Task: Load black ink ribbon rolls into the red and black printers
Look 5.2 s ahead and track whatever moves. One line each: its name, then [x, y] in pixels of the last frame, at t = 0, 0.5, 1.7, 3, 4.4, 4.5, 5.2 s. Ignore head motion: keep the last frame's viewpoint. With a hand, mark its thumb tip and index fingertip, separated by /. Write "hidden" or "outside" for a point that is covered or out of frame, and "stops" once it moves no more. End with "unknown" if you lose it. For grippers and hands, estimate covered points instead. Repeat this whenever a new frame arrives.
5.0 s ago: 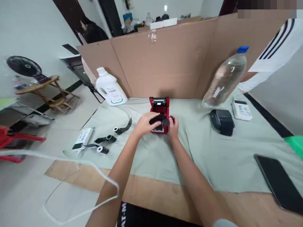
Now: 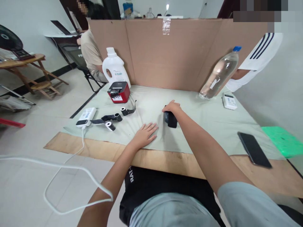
small black printer: [170, 118] [172, 115] [171, 116] [171, 116] [168, 115] [168, 115] [166, 107]
black ink ribbon roll: hidden hidden hidden hidden [168, 110] [169, 107] [127, 105]
left hand: [156, 136]/[159, 128] [160, 121]/[160, 114] [164, 113]/[165, 109] [164, 111]/[164, 104] stops
right hand: [161, 111]/[173, 100] [179, 106]/[175, 109] [176, 112]/[171, 112] [175, 112]/[172, 112] [172, 112]/[170, 109] [172, 110]/[171, 107] [130, 104]/[124, 102]

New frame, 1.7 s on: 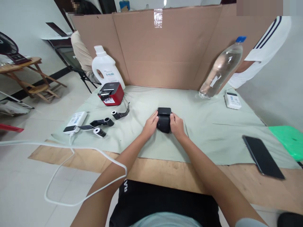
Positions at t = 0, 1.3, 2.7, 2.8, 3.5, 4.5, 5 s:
small black printer: [164, 120] [164, 120] [161, 118] [161, 118] [158, 110] [157, 116] [162, 115]
black ink ribbon roll: [99, 132] [99, 132] [99, 132] [99, 132] [99, 132] [98, 130] [137, 109]
black ink ribbon roll: hidden hidden [164, 111] [164, 109] [114, 109] [113, 121] [112, 126]
left hand: [158, 116]/[160, 110] [158, 114]/[159, 105] stops
right hand: [171, 114]/[167, 114] [171, 114]/[167, 114] [167, 114]/[166, 110] [168, 112]/[167, 108] [117, 108]/[111, 106] [96, 132]/[99, 130] [137, 114]/[132, 106]

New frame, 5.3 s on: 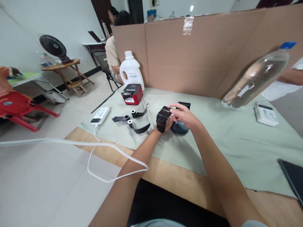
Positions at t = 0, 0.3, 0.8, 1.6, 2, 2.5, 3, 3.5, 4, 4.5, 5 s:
black ink ribbon roll: [167, 112] [179, 116] [181, 117] [181, 117] [180, 118] [181, 119] hidden hidden hidden hidden hidden
left hand: [176, 118]/[176, 118] [173, 120]/[175, 112] [174, 126]/[179, 123] [177, 127]/[180, 123] [177, 126]/[180, 122] [177, 129]/[180, 127] [176, 131]/[178, 130] [177, 132]/[178, 131] [175, 129]/[180, 126] [174, 119]/[175, 117] [174, 119]/[173, 119]
right hand: [170, 111]/[168, 109] [182, 117]/[181, 113] [185, 115]/[181, 112] [185, 117]/[182, 114] [185, 118]/[185, 114] [188, 109]/[187, 108] [187, 119]/[185, 117] [185, 121]/[184, 119] [186, 119]/[186, 117] [187, 121]/[189, 123] [188, 122]/[189, 124]

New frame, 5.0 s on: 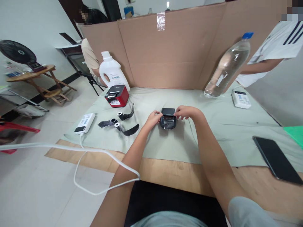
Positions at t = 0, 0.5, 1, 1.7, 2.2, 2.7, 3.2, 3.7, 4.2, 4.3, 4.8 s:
red printer with black lid: [117, 96] [117, 96] [117, 96] [117, 96] [117, 96] [117, 96] [117, 96] [116, 96] [143, 85] [155, 90] [164, 110]
small black printer: [168, 119] [168, 119] [168, 119] [166, 118] [207, 103] [221, 106] [224, 107] stops
left hand: [162, 115]/[161, 115] [163, 116]/[161, 114] [162, 116]/[161, 115] [159, 117]/[161, 115] [160, 119]/[163, 117] [161, 117]/[164, 117] [105, 95]/[107, 93] [108, 96]/[110, 97] [132, 85]/[136, 90] [144, 91]/[148, 96] [154, 110]/[158, 113]
right hand: [175, 116]/[176, 118] [174, 116]/[176, 117] [173, 113]/[176, 115] [159, 120]/[170, 107] [202, 105]/[212, 94] [213, 106]/[227, 95] [146, 96]/[147, 90] [119, 102]/[123, 98] [142, 95]/[147, 80] [153, 101]/[160, 86] [163, 120]/[170, 107]

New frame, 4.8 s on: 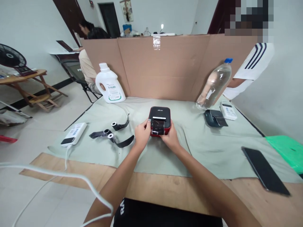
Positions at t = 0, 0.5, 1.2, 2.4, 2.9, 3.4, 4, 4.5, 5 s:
black ink ribbon roll: hidden hidden hidden [159, 121] [161, 121] [135, 123] [104, 125] [106, 124] [107, 126]
left hand: [150, 121]/[153, 123] [149, 123]/[150, 125] [151, 125]/[145, 123] [151, 116]/[151, 119] [160, 120]/[162, 118] unknown

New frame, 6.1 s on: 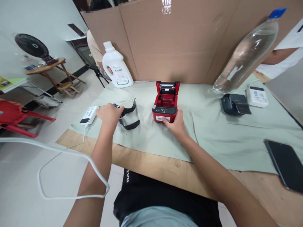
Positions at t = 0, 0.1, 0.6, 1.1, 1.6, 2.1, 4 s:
black ink ribbon roll: [116, 108] [117, 107] [115, 114] [112, 122] [114, 123] [116, 124] [116, 124]
black ink ribbon roll: [125, 110] [125, 110] [125, 110] [125, 110] [125, 110] [125, 110] [163, 92]
left hand: [122, 107]/[115, 110] [122, 107]/[115, 109] [120, 114]/[114, 117] [117, 120]/[111, 126] [119, 121]/[114, 125] [120, 111]/[119, 107] [163, 93]/[160, 89]
right hand: [163, 119]/[174, 104] [163, 119]/[174, 104] [163, 118]/[175, 104] [163, 119]/[174, 105] [163, 119]/[174, 104] [163, 119]/[174, 104] [164, 93]/[162, 92]

